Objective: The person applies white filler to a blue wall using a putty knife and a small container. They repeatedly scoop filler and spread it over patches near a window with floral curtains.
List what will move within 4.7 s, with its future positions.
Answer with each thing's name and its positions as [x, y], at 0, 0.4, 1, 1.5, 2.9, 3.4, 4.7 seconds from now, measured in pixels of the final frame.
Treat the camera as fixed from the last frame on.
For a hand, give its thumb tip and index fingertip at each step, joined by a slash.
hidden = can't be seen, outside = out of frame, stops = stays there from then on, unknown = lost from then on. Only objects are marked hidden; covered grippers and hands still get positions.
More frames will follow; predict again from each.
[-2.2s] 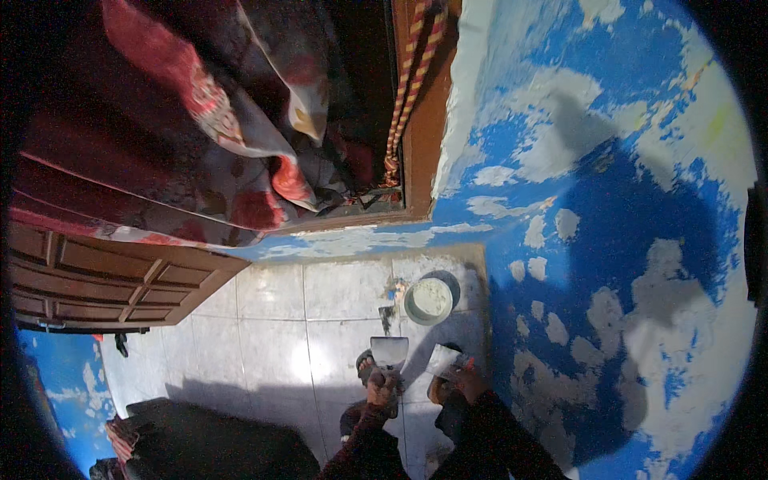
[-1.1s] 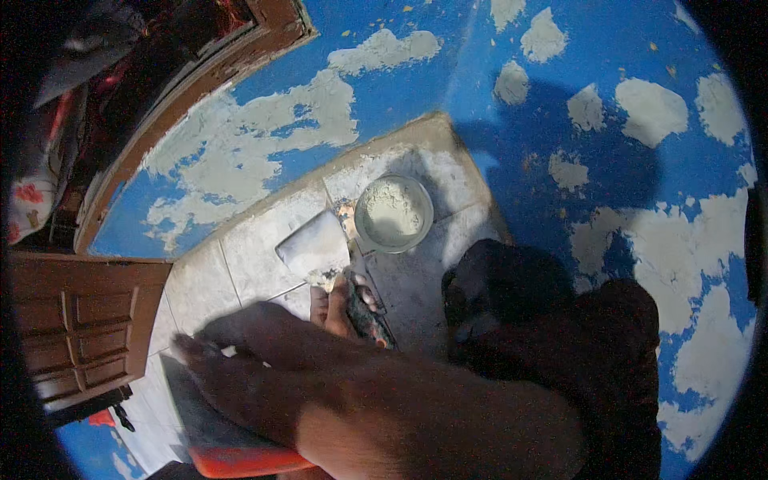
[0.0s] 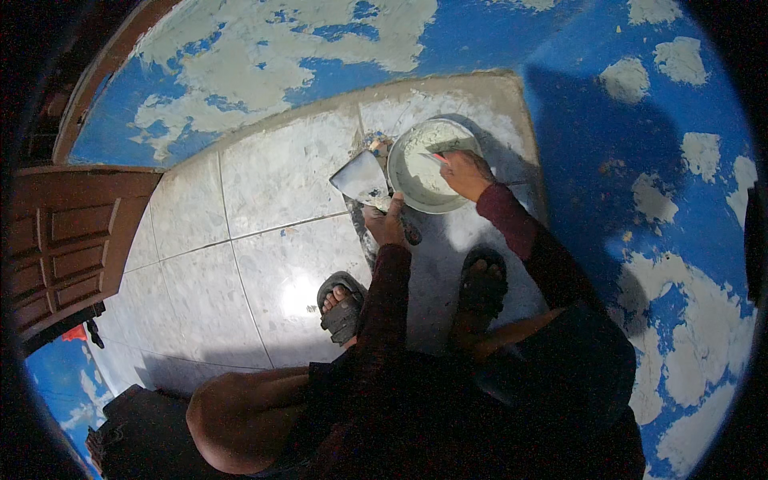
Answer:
metal putty knife with dark handle: [372, 192] [372, 193] [376, 189] [380, 181] [419, 182] [402, 167] [305, 103]
flat scraper with orange grip: [434, 157] [409, 180] [426, 152] [443, 172] [524, 131] [465, 159] hidden
left hand: [396, 194]/[385, 191] [399, 195]/[392, 193] [402, 190]/[387, 186] [397, 186]/[386, 184] [414, 189]/[421, 188] [394, 181]/[392, 183] [288, 113]/[315, 102]
right hand: [441, 170]/[447, 171] [421, 189]/[410, 179] [437, 168]/[421, 162] [447, 178]/[445, 170] [523, 154]/[518, 130] [496, 189]/[464, 174] unknown

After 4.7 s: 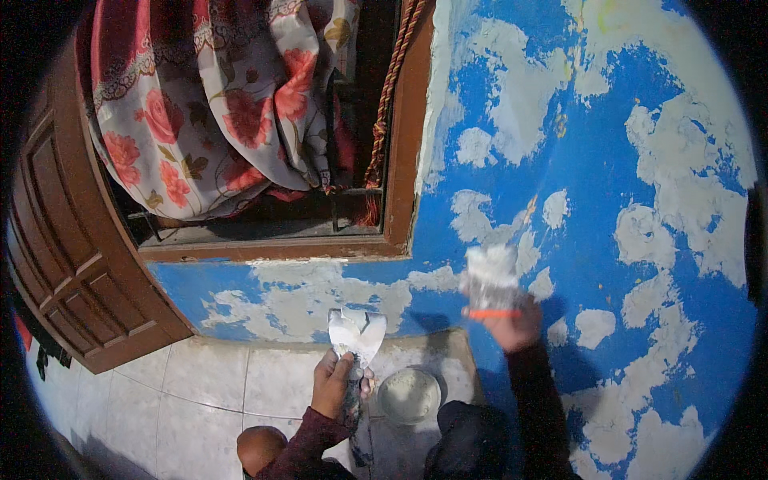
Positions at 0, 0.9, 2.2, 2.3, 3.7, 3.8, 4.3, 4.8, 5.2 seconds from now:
metal putty knife with dark handle: [355, 350] [380, 344] [387, 337] [387, 338] [380, 341] stops
flat scraper with orange grip: [493, 286] [482, 187] [445, 110] [445, 111] [453, 139] [459, 154] [453, 96] [479, 104] [475, 94]
left hand: [350, 353]/[358, 350] [374, 343]/[383, 341] [382, 341]/[390, 341] [382, 341]/[390, 342] [376, 343]/[383, 342] stops
right hand: [526, 289]/[488, 261] [481, 205]/[486, 160] [472, 134]/[440, 113] [471, 133]/[440, 113] [460, 167]/[444, 133] [468, 181]/[449, 147] [476, 117]/[449, 94] [498, 127]/[469, 103] [465, 120]/[470, 83]

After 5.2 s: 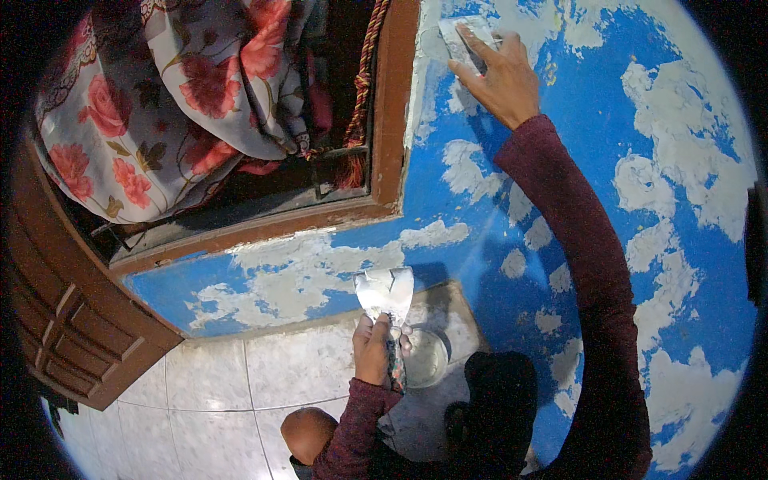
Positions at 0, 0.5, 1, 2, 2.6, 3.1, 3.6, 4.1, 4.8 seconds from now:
flat scraper with orange grip: [468, 42] [447, 96] [440, 49] [450, 67] [469, 43] [454, 34] [452, 19] [491, 32] [455, 56]
right hand: [457, 68]/[462, 31] [454, 121]/[438, 89] [468, 64]/[429, 49] [476, 73]/[434, 81] [504, 47]/[463, 43] [486, 41]/[440, 38] [472, 33]/[435, 16] [498, 50]/[478, 23] [451, 85]/[446, 48]

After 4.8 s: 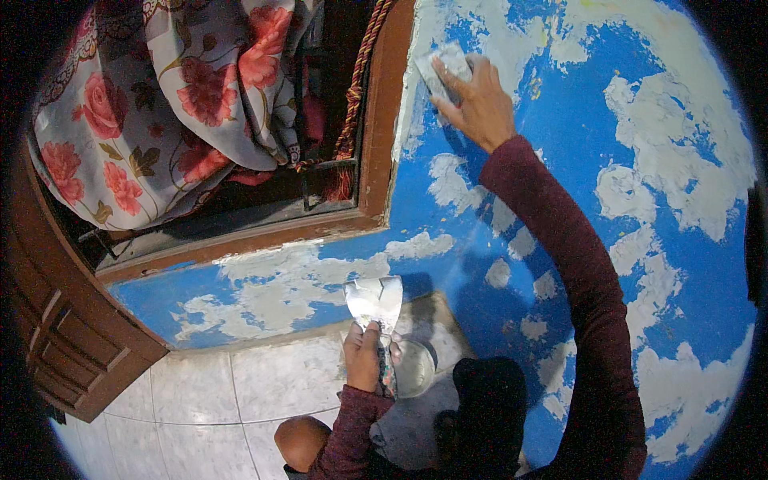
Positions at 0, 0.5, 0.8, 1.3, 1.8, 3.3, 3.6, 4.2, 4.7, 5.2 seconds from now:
flat scraper with orange grip: [444, 72] [448, 43] [432, 88] [451, 100] [434, 168] [435, 7] [486, 22] [447, 32] [466, 33] [437, 77]
right hand: [439, 100]/[436, 63] [438, 59]/[445, 26] [429, 115]/[428, 78] [444, 126]/[447, 89] [435, 191]/[435, 153] [455, 20]/[434, 2] [496, 39]/[480, 12] [435, 50]/[439, 16] [452, 61]/[464, 27] [427, 104]/[432, 68]

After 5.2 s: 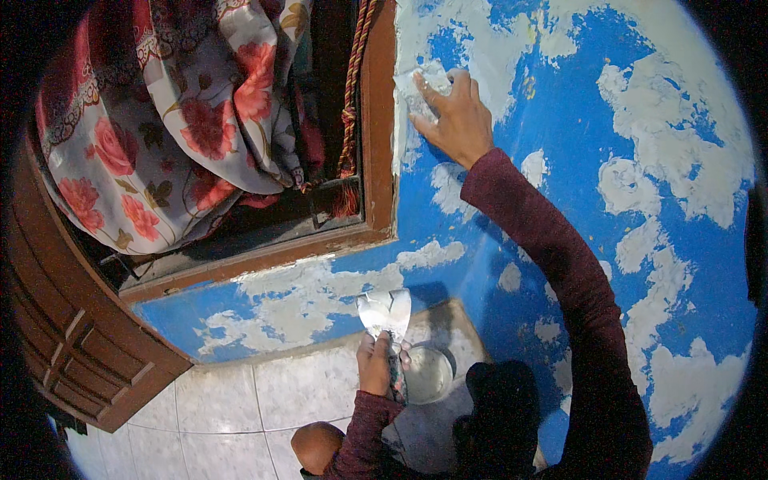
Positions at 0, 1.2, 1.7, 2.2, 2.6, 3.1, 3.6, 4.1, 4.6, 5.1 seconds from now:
metal putty knife with dark handle: [386, 328] [379, 324] [370, 324] [385, 320] [386, 327] [358, 364] [343, 370] [339, 370] [355, 437] outside
flat scraper with orange grip: [426, 89] [423, 298] [438, 315] [475, 25] outside outside outside outside outside outside
left hand: [385, 334]/[392, 330] [382, 334]/[388, 337] [375, 332]/[382, 336] [382, 332]/[389, 334] [381, 335]/[387, 335] [356, 370]/[357, 365] [341, 377]/[337, 375] [340, 376]/[341, 382] [344, 447]/[352, 444] outside
right hand: [419, 117]/[419, 81] [436, 320]/[415, 289] [451, 331]/[438, 300] [487, 42]/[484, 8] outside outside outside outside unknown

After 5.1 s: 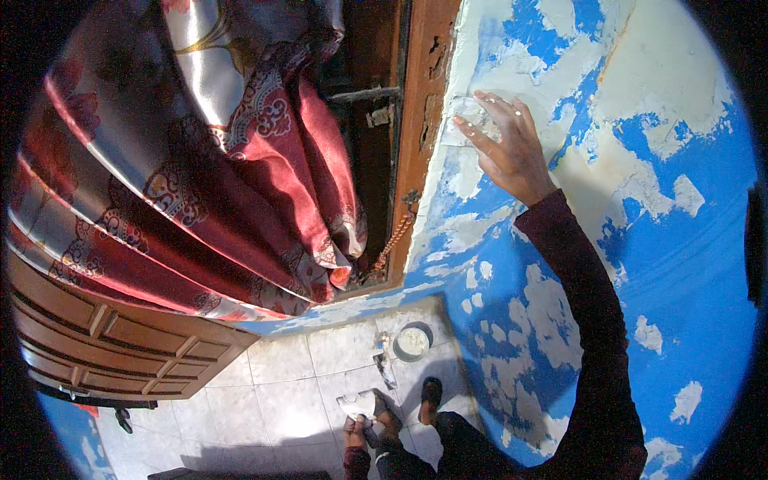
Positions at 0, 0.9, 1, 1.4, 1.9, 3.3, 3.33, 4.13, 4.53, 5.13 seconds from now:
metal putty knife with dark handle: [359, 412] [344, 414] [339, 416] [329, 409] [371, 379] [415, 332] [416, 333] [375, 345] [383, 332] [396, 317]
flat scraper with orange grip: [466, 122] [517, 136] [521, 146] [500, 217] [528, 231] [478, 332] [472, 332] [462, 325] [453, 337] [520, 247]
left hand: [359, 416]/[361, 411] [344, 422]/[347, 420] [340, 422]/[343, 420] [331, 416]/[334, 412] [371, 387]/[373, 384] [409, 354]/[408, 340] [411, 354]/[410, 341] [412, 356]/[380, 337] [426, 346]/[390, 322] [433, 328]/[399, 306]
right hand: [490, 143]/[460, 120] [518, 160]/[504, 129] [519, 173]/[513, 137] [519, 213]/[499, 207] [532, 251]/[521, 234] [506, 351]/[490, 317] [502, 352]/[485, 317] [484, 332]/[465, 320] [490, 342]/[459, 327] [518, 259]/[526, 206]

